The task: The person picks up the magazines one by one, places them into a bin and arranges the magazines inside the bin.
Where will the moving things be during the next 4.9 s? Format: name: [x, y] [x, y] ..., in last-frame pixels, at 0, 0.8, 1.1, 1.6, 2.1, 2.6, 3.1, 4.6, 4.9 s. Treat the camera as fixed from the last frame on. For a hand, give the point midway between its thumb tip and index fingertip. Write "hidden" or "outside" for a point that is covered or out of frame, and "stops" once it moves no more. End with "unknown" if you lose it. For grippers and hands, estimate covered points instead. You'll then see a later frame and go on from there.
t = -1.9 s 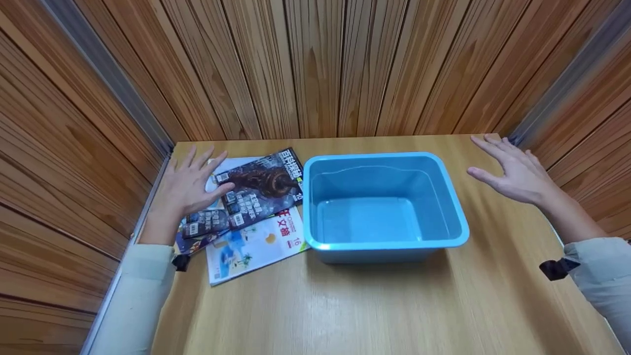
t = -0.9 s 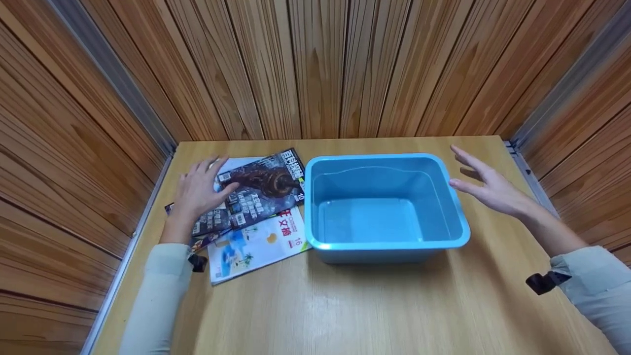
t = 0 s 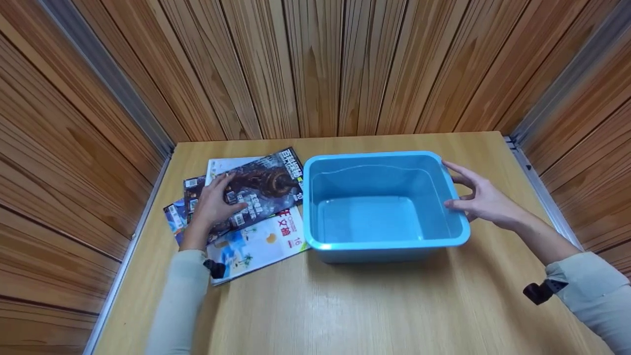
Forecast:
left hand: [245, 188] [250, 204] [252, 204] [250, 203] [249, 198] [248, 196] [243, 197] [233, 189] [230, 189]

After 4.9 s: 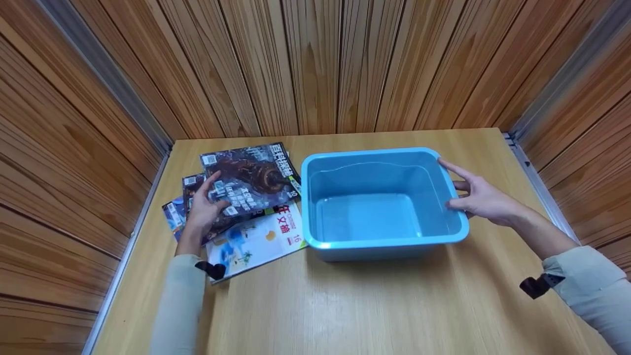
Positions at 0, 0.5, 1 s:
dark-covered magazine: [251, 179] [245, 172] [238, 161]
left hand: [229, 186] [220, 180] [212, 170]

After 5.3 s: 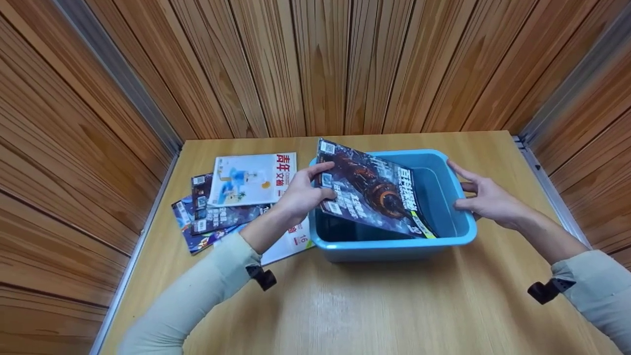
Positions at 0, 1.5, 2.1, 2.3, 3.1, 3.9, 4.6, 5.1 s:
dark-covered magazine: [371, 189] [379, 200] [380, 202] [379, 203] [375, 205] [370, 218] stops
left hand: [340, 178] [365, 188] [366, 194] [364, 196] [354, 199] [355, 192] [344, 172] [320, 162]

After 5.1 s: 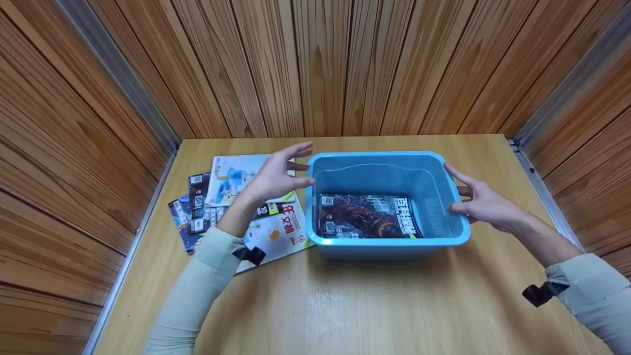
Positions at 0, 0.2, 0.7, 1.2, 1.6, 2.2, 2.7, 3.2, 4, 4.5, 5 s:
left hand: [319, 163] [307, 161] [271, 154] [245, 155] [234, 152] [229, 160] [229, 171] [229, 187] [226, 189] [226, 188] [230, 192]

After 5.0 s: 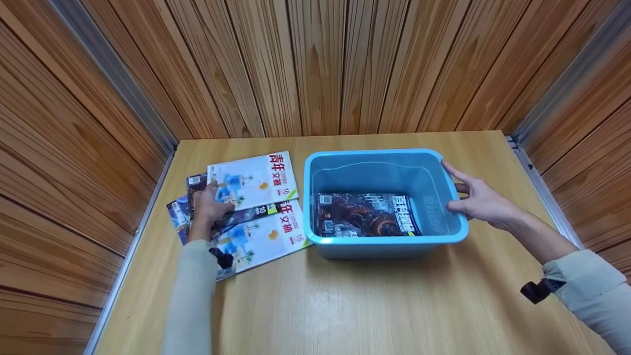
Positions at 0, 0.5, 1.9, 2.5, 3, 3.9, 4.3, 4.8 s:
white magazine with red title: [252, 180] [254, 184] [252, 180] [251, 176] [246, 163] [248, 141] [253, 138] [271, 139]
left hand: [228, 192] [230, 194] [224, 186] [223, 183] [217, 175] [213, 159] [215, 155] [229, 152]

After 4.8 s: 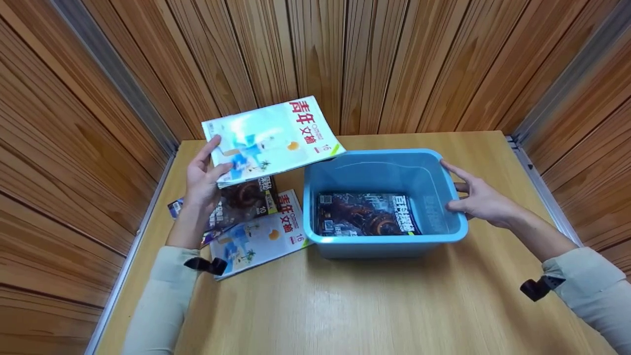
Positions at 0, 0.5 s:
white magazine with red title: [271, 139] [289, 143]
left hand: [229, 152] [245, 152]

